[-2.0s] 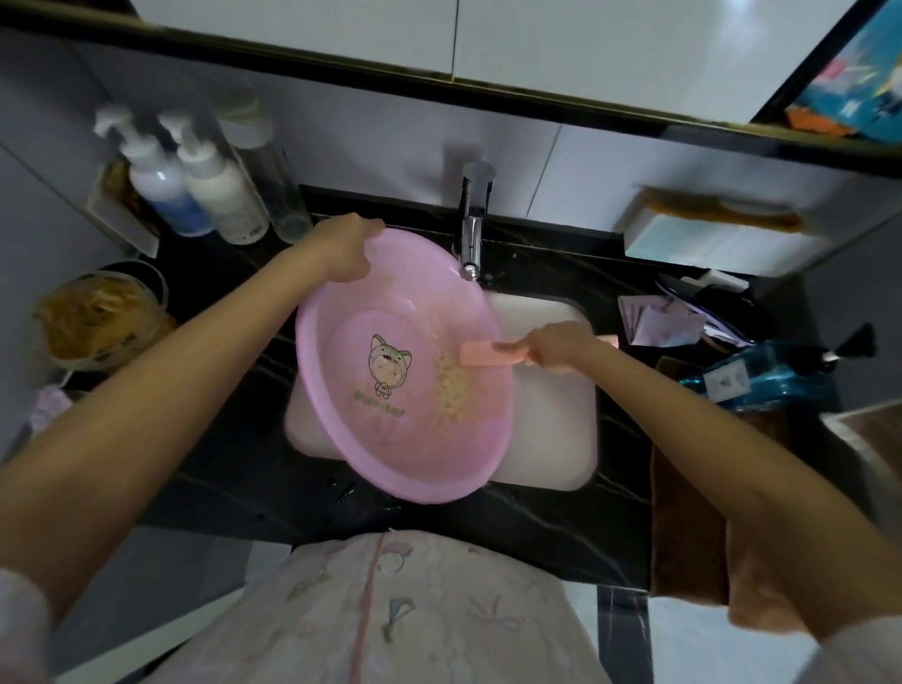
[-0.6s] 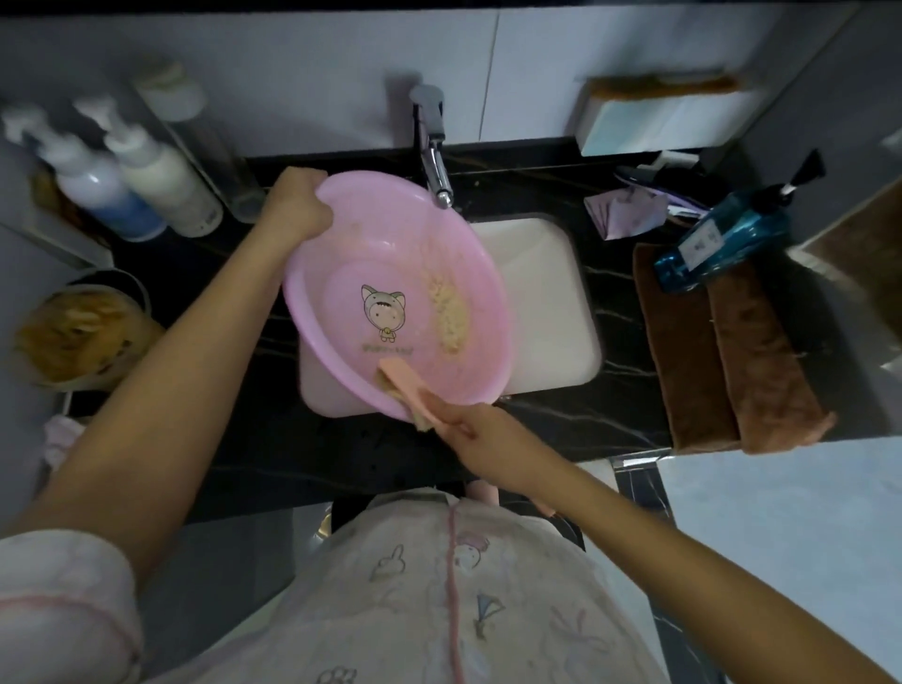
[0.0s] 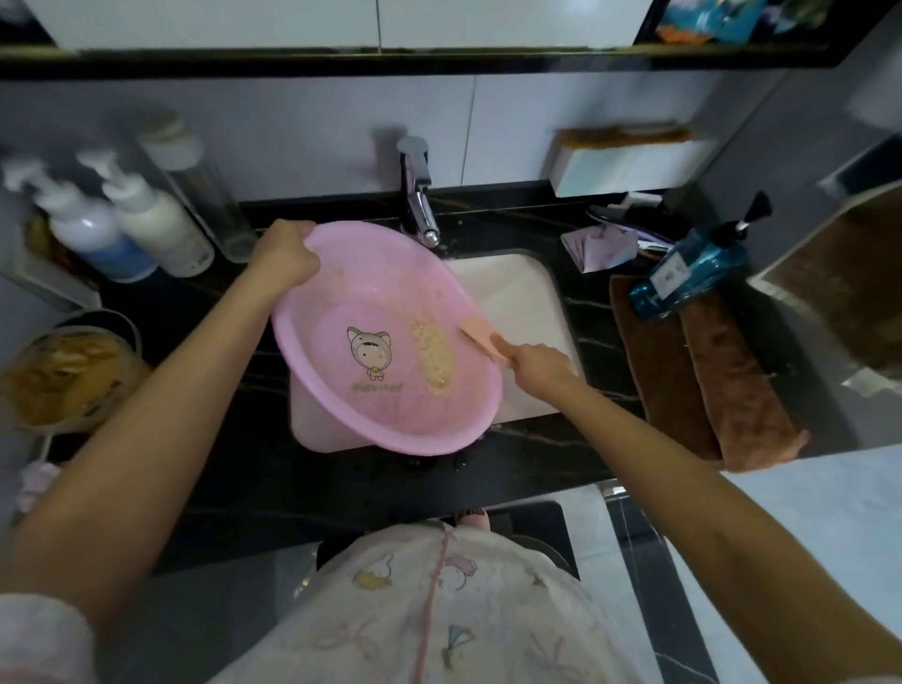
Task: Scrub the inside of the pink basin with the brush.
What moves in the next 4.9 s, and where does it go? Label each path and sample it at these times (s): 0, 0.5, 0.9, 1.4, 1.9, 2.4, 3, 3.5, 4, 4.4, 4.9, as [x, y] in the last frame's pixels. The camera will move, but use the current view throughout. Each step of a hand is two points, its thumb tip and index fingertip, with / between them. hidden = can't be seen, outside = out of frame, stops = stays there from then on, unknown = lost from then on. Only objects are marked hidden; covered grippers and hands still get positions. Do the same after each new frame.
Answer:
pink plastic basin: [388, 338] [392, 342] [392, 341] [385, 342] [378, 340] [378, 340] [377, 340] [373, 335] [374, 332] [381, 338] [358, 328]
peach long-handled scrub brush: [519, 364] [482, 331] [393, 328] [369, 273] [391, 259] [450, 301] [334, 272] [330, 301] [352, 397] [484, 384] [461, 340]
left hand: [299, 255]/[311, 228] [297, 302]/[292, 257] [288, 297]/[296, 249] [284, 293]/[281, 251] [279, 290]/[279, 246] [273, 295]/[271, 251] [287, 281]/[280, 242] [211, 246]/[281, 250] [197, 261]/[277, 261] [283, 302]/[282, 253] [272, 239]/[296, 203]
right hand: [520, 360]/[491, 330] [477, 327]/[490, 307] [385, 333]/[391, 294] [366, 277]/[366, 227] [378, 254]/[385, 218] [448, 305]/[448, 261] [324, 277]/[323, 232] [316, 286]/[320, 235] [350, 409]/[323, 350] [472, 384]/[448, 377] [432, 346]/[443, 344]

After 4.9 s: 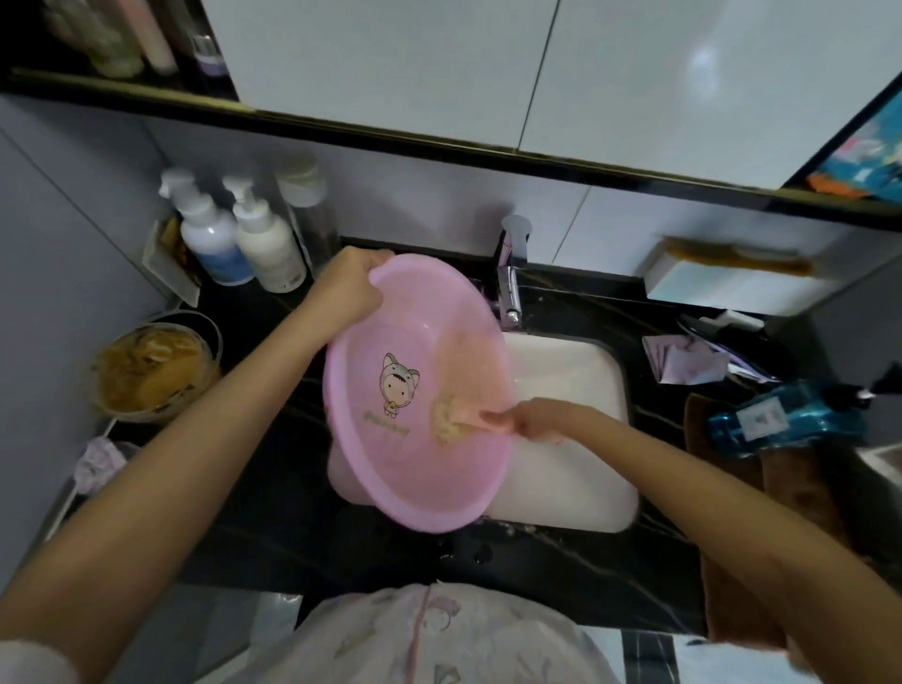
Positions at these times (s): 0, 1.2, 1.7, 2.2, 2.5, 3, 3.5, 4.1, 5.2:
pink plastic basin: [419, 392] [420, 379] [420, 377] [414, 382] [418, 387] [437, 407] [536, 424] [600, 372] [523, 402]
peach long-handled scrub brush: [514, 423] [497, 334] [464, 480] [492, 464] [508, 450] [560, 457] [719, 431] [675, 359] [619, 404]
left hand: [364, 291]/[395, 261] [417, 258]/[451, 255] [415, 256]/[447, 251] [405, 254]/[436, 250] [395, 267]/[425, 252] [373, 319]/[376, 318] [434, 362]/[432, 368] [587, 499]/[589, 440] [500, 351]/[483, 375]
right hand: [484, 423]/[494, 419] [504, 342]/[467, 308] [456, 475]/[424, 447] [480, 451]/[462, 434] [504, 446]/[482, 420] [546, 464]/[563, 456] [681, 421]/[668, 414] [635, 348]/[664, 351] [598, 378]/[603, 337]

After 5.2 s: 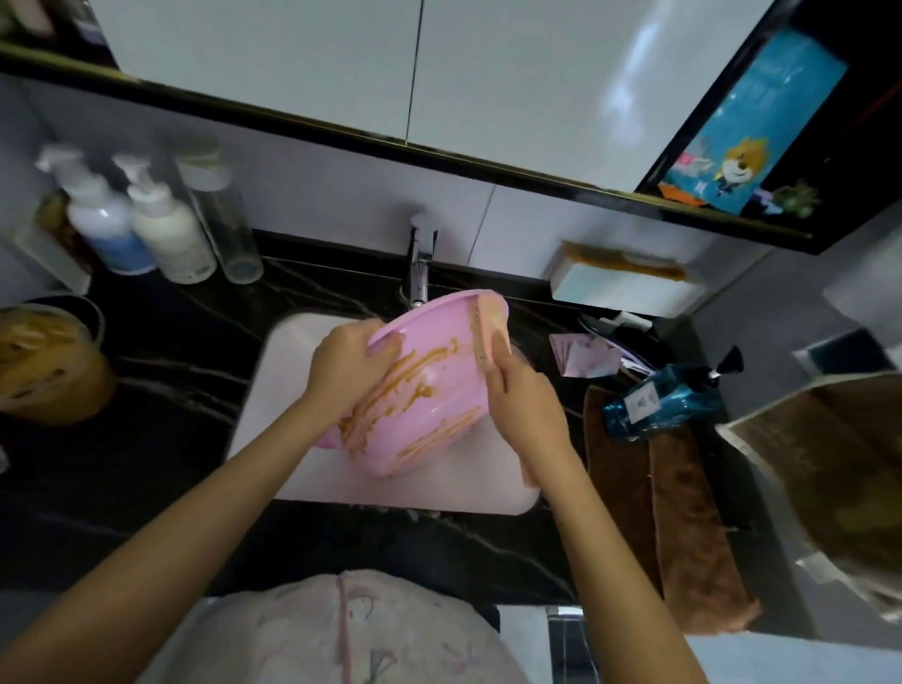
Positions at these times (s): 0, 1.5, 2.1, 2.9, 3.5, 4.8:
peach long-handled scrub brush: [507, 384] [499, 381] [498, 379] [494, 394] [483, 415] [424, 470]
left hand: [396, 333]/[382, 358] [403, 307]/[386, 338] [404, 308]/[387, 341] [409, 315]/[393, 346] [417, 321]/[401, 352] [361, 318]/[346, 357]
right hand: [487, 359]/[495, 322] [492, 363]/[507, 322] [491, 364]/[506, 324] [485, 379]/[489, 348] [466, 401]/[485, 349] [414, 452]/[426, 448]

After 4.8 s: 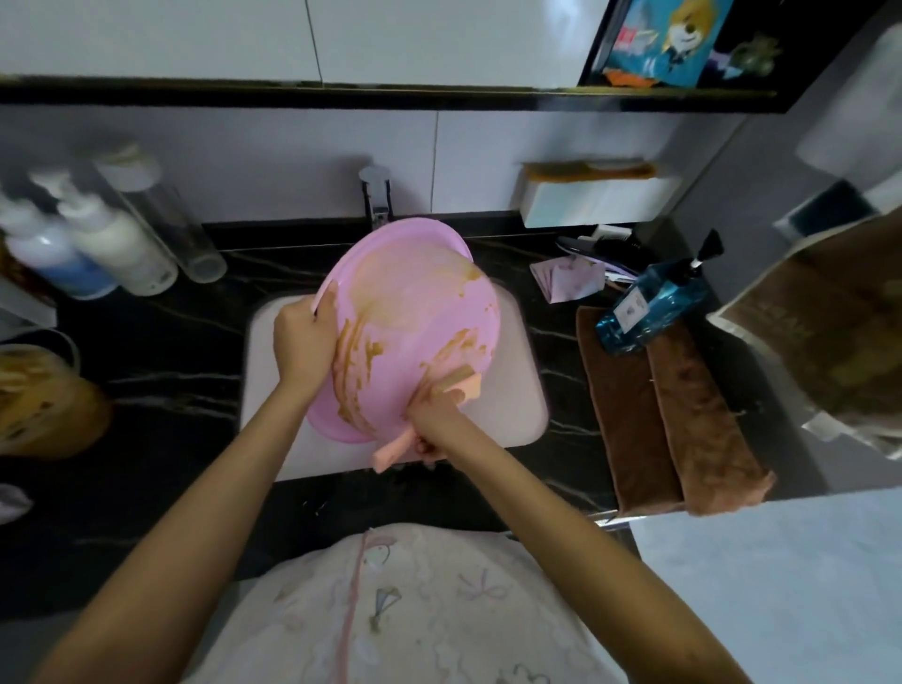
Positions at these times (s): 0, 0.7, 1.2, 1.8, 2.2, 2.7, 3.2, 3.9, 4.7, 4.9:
peach long-handled scrub brush: [427, 420] [399, 434] [425, 406] [419, 414] [409, 413] [397, 406] [432, 380] [420, 376] [410, 400] [446, 366]
right hand: [413, 405]/[425, 400] [385, 419]/[424, 390] [411, 396]/[454, 365] [401, 400]/[436, 370] [396, 403]/[443, 360] [384, 396]/[442, 349] [421, 372]/[456, 349] [401, 375]/[462, 318] [403, 396]/[465, 345] [433, 358]/[460, 336]

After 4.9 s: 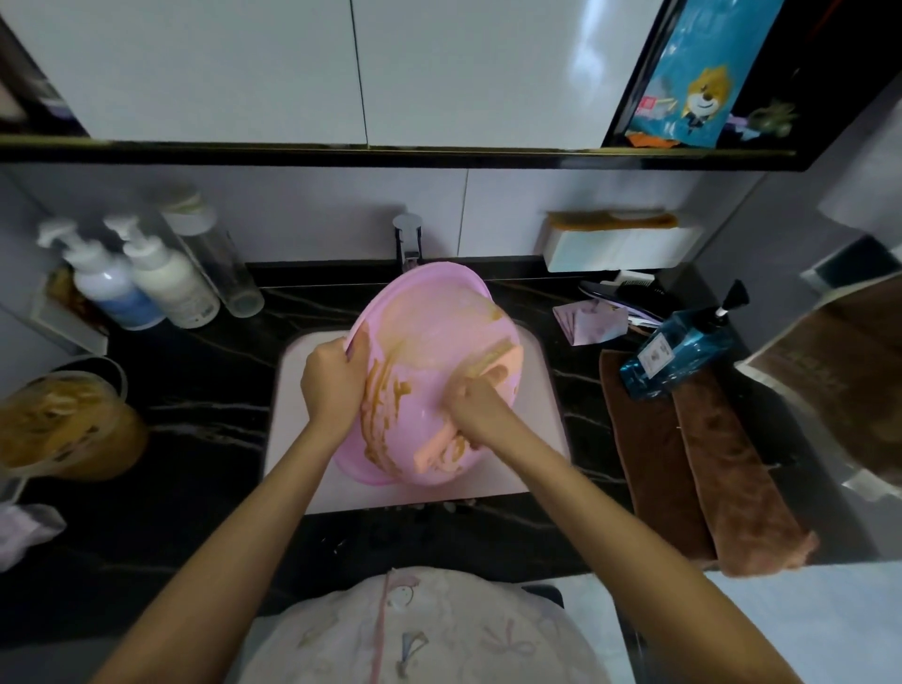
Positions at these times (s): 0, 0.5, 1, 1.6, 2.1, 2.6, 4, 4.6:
peach long-handled scrub brush: [469, 406] [477, 401] [434, 435] [430, 449] [420, 463] [444, 428] [479, 435] [470, 451]
left hand: [358, 329]/[356, 373] [361, 326]/[358, 374] [358, 326]/[355, 374] [358, 326]/[355, 371] [359, 325]/[354, 372] [349, 321]/[345, 363] [329, 332]/[339, 372] [332, 331]/[339, 366]
right hand: [457, 398]/[484, 376] [460, 406]/[465, 403] [426, 427]/[466, 389] [420, 440]/[463, 401] [404, 451]/[445, 409] [423, 427]/[458, 396] [450, 429]/[444, 441] [447, 443]/[437, 452]

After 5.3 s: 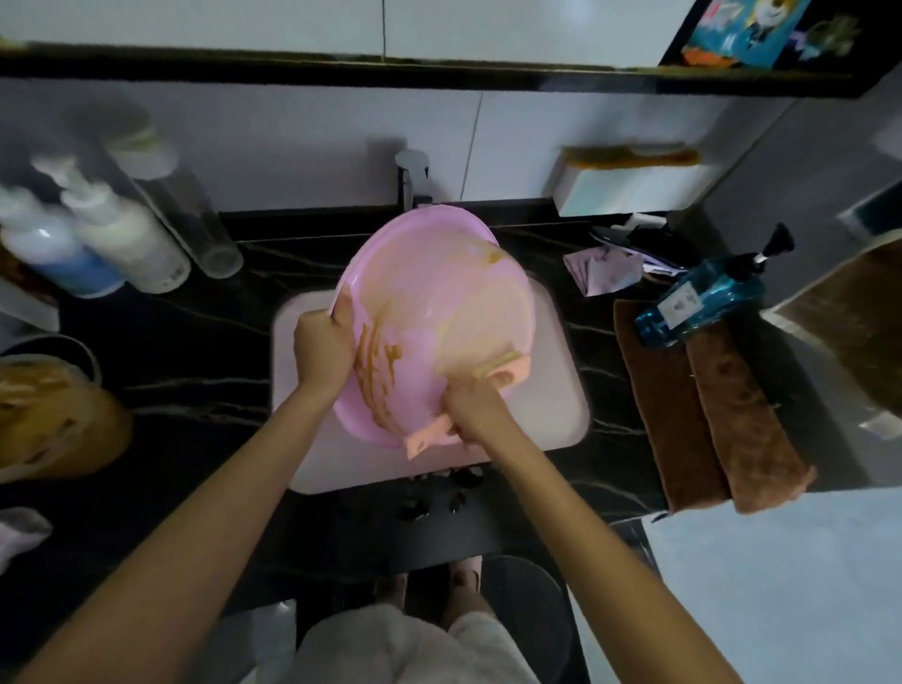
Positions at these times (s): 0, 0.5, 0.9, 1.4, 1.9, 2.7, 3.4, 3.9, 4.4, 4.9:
pink plastic basin: [433, 324] [427, 330] [420, 341] [428, 343] [436, 342] [431, 343] [432, 342] [434, 340] [433, 338] [440, 342]
peach long-handled scrub brush: [469, 403] [408, 477] [426, 441] [405, 464] [443, 430] [403, 480] [421, 465] [484, 404] [450, 424] [490, 397]
left hand: [339, 287]/[345, 335] [335, 279]/[340, 321] [323, 282]/[324, 316] [336, 283]/[339, 317] [349, 282]/[351, 318] [339, 294]/[346, 333] [342, 290]/[346, 316] [341, 290]/[346, 319] [342, 284]/[350, 322] [358, 291]/[362, 337]
right hand: [451, 406]/[449, 405] [392, 475]/[454, 402] [408, 445]/[470, 384] [389, 460]/[453, 389] [423, 427]/[495, 392] [390, 477]/[444, 431] [405, 456]/[464, 413] [461, 406]/[515, 383] [438, 414]/[426, 430] [481, 402]/[476, 404]

